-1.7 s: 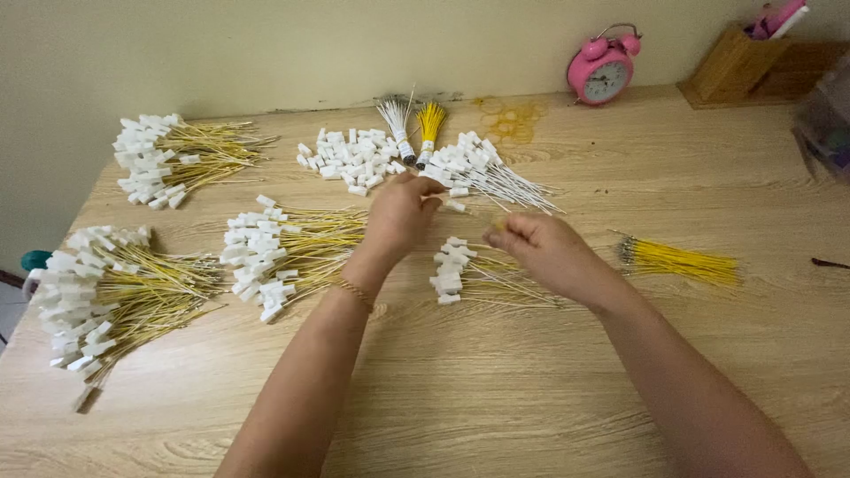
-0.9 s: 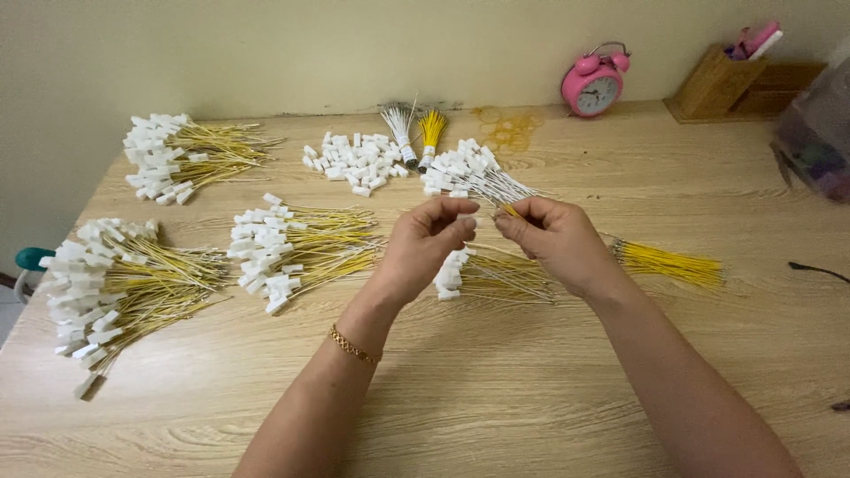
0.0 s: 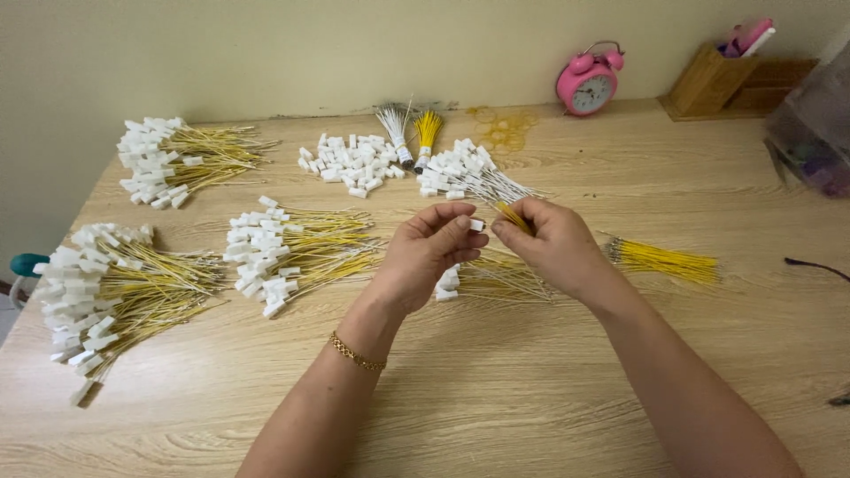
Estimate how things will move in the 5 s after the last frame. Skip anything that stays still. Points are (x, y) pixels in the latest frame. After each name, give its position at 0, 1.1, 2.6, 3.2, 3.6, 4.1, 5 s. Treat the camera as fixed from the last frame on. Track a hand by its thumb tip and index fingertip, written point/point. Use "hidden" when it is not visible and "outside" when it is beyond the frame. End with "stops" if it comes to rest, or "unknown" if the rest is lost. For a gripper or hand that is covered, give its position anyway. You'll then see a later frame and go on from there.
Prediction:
small bunch of yellow wires: (514, 218) (522, 190) (519, 210) (509, 217) (507, 217) (492, 223) (517, 187)
left hand: (463, 220)/(473, 210) (453, 201)/(451, 192) (461, 210)/(466, 197) (464, 215)/(469, 202) (461, 214)/(465, 203) (458, 220)/(463, 204) (437, 193)/(443, 185)
right hand: (497, 228)/(501, 227) (519, 200)/(511, 199) (503, 216)/(502, 215) (496, 227)/(498, 228) (495, 225)/(498, 227) (485, 233)/(488, 238) (503, 197)/(498, 196)

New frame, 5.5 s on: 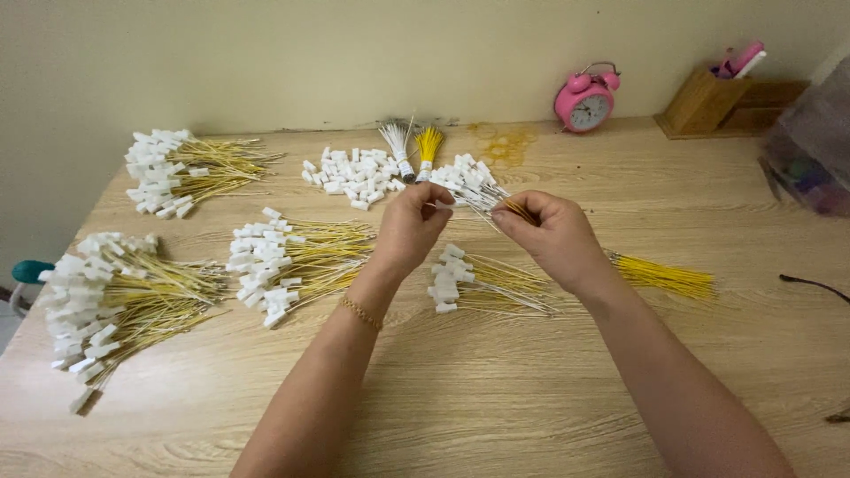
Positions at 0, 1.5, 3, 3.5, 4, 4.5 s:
small bunch of yellow wires: (519, 210) (509, 236) (510, 221) (513, 232) (512, 219) (514, 229)
white connector with wire: (442, 206) (457, 241) hidden hidden hidden hidden
left hand: (448, 211)/(449, 205) (454, 245)/(457, 229) (430, 207)/(427, 203) (475, 228)/(480, 225) (475, 224)/(481, 231) (465, 223)/(474, 223)
right hand: (498, 218)/(497, 218) (490, 243)/(493, 243) (503, 226)/(501, 225) (496, 238)/(497, 236) (500, 224)/(497, 226) (499, 234)/(499, 235)

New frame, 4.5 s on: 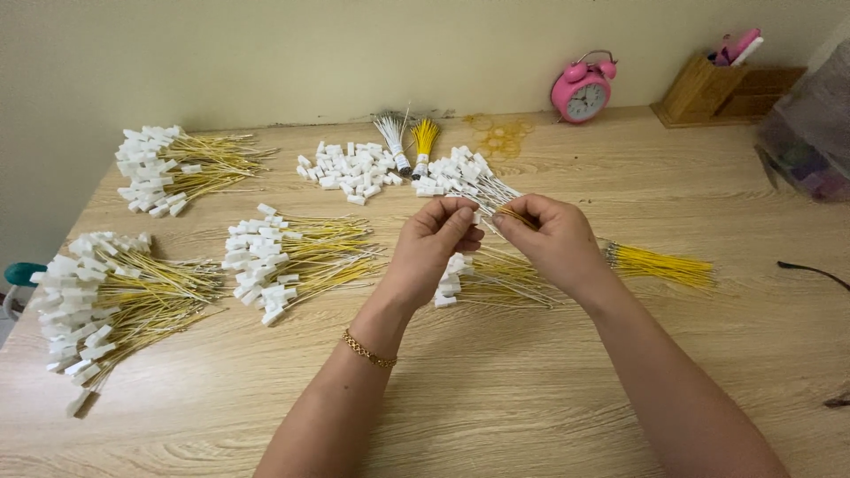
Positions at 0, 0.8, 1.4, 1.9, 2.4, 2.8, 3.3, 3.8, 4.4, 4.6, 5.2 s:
small bunch of yellow wires: (515, 215) (502, 217) (509, 227) (524, 197) (519, 196) (521, 200) (512, 232) stops
white connector with wire: hidden hidden hidden hidden (446, 186) (455, 201) (469, 235) (465, 231) (462, 230) (468, 236) (470, 237)
left hand: (465, 210)/(475, 210) (471, 218)/(480, 216) (438, 190)/(439, 181) (431, 186)/(430, 166) (453, 192)/(445, 181) (456, 210)/(447, 204) (453, 229)/(468, 223) (449, 225)/(466, 218) (444, 224)/(463, 218) (451, 230)/(469, 223) (453, 229)/(468, 226)
right hand: (500, 221)/(500, 222) (491, 223)/(494, 229) (490, 234)/(483, 232) (522, 201)/(518, 197) (507, 204)/(506, 201) (506, 205)/(502, 200) (496, 241)/(502, 231) stops

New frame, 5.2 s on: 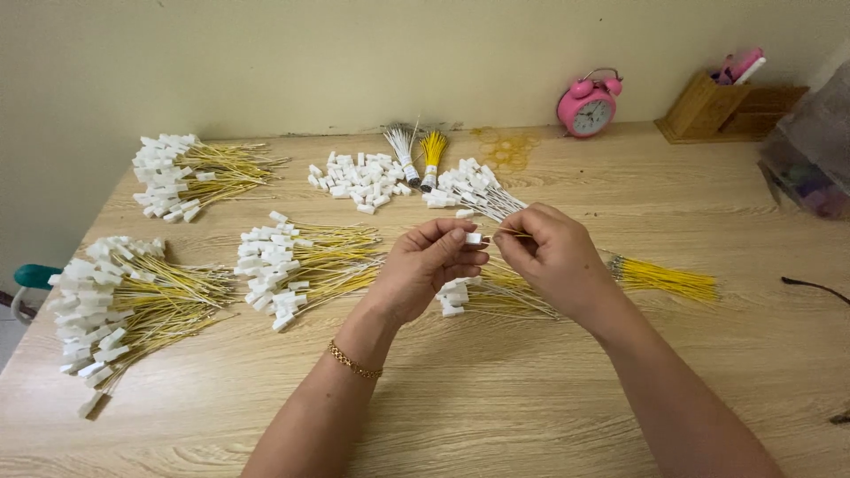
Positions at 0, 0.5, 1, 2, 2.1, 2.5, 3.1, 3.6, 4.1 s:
small bunch of yellow wires: (515, 234) hidden hidden (514, 203) (515, 210) (502, 226) hidden hidden hidden
white connector with wire: (473, 239) (469, 248) (473, 269) hidden hidden hidden hidden hidden hidden
white connector with wire: (465, 212) (465, 212) (465, 212) (450, 207) (457, 212) (459, 223) (465, 231) (470, 237) hidden
left hand: (456, 231)/(471, 229) (456, 244)/(468, 241) (437, 215)/(437, 208) (456, 215)/(459, 201) (456, 219)/(460, 206) (450, 222)/(455, 209) (455, 230)/(458, 218) (464, 237)/(468, 226) (440, 200)/(437, 196)
right hand: (499, 240)/(505, 237) (483, 248)/(487, 246) (492, 267)/(487, 259) (496, 205)/(496, 201) (494, 210)/(495, 207) (485, 230)/(489, 223) (485, 234)/(484, 226) (486, 238)/(489, 235) (515, 239)/(520, 237)

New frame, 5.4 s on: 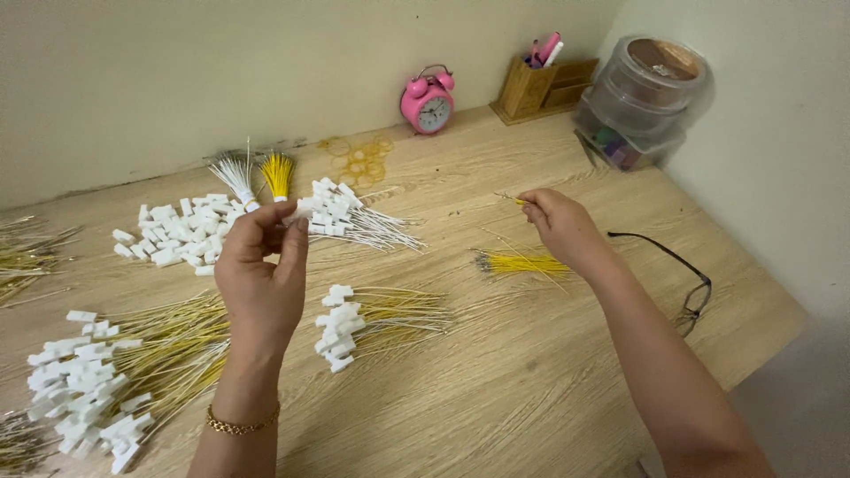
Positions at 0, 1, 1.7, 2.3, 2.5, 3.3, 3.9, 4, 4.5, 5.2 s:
small bunch of yellow wires: (523, 202) (383, 232) (393, 240) (386, 242) (388, 247) (378, 247) (378, 251) (378, 252) (384, 241) (373, 245)
white connector with wire: (300, 210) (338, 249) (351, 247) (352, 250) (346, 248) (354, 252) hidden hidden hidden hidden
left hand: (300, 221)/(291, 210) (337, 245)/(344, 246) (337, 246)/(344, 238) (331, 243)/(342, 240) (329, 242)/(338, 239) (339, 247)/(346, 245) (283, 252)/(278, 238) (283, 251)/(276, 236) (298, 249)/(288, 240) (316, 256)/(320, 248)
right hand: (523, 208)/(522, 202) (366, 244)/(365, 239) (372, 252)/(376, 242) (368, 251)/(371, 242) (371, 257)/(366, 248) (371, 256)/(373, 244) (362, 272)/(357, 275) (373, 257)/(361, 251) (368, 251)/(364, 249) (354, 258)/(354, 254)

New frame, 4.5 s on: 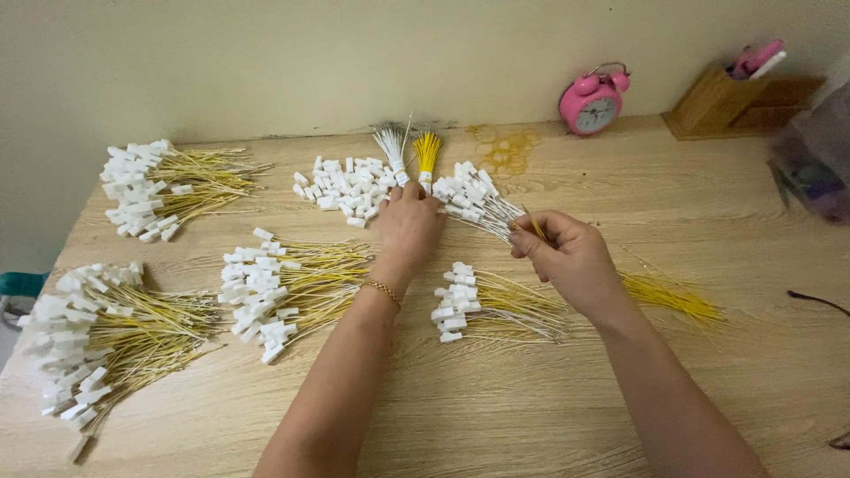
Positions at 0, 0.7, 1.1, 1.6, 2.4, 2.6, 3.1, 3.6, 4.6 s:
small bunch of yellow wires: (538, 228) (526, 229) (519, 236) (521, 234) (517, 241) (514, 243) (508, 240) (504, 243) (529, 233)
white connector with wire: hidden (477, 221) (476, 237) (489, 235) (481, 242) (479, 245) (484, 249) hidden hidden
left hand: (443, 214)/(436, 204) (470, 225)/(474, 219) (484, 238)/(488, 232) (483, 235)/(488, 234) (470, 222)/(482, 238) (469, 223)/(480, 240) (475, 228)/(482, 249) (425, 220)/(421, 205) (492, 236)/(492, 233)
right hand: (519, 234)/(514, 231) (505, 237)/(504, 233) (501, 245)/(499, 245) (502, 240)/(502, 244) (498, 251)/(507, 245) (497, 251)/(499, 249) (495, 250)/(500, 246) (501, 253)/(495, 249) (509, 239)/(508, 235)

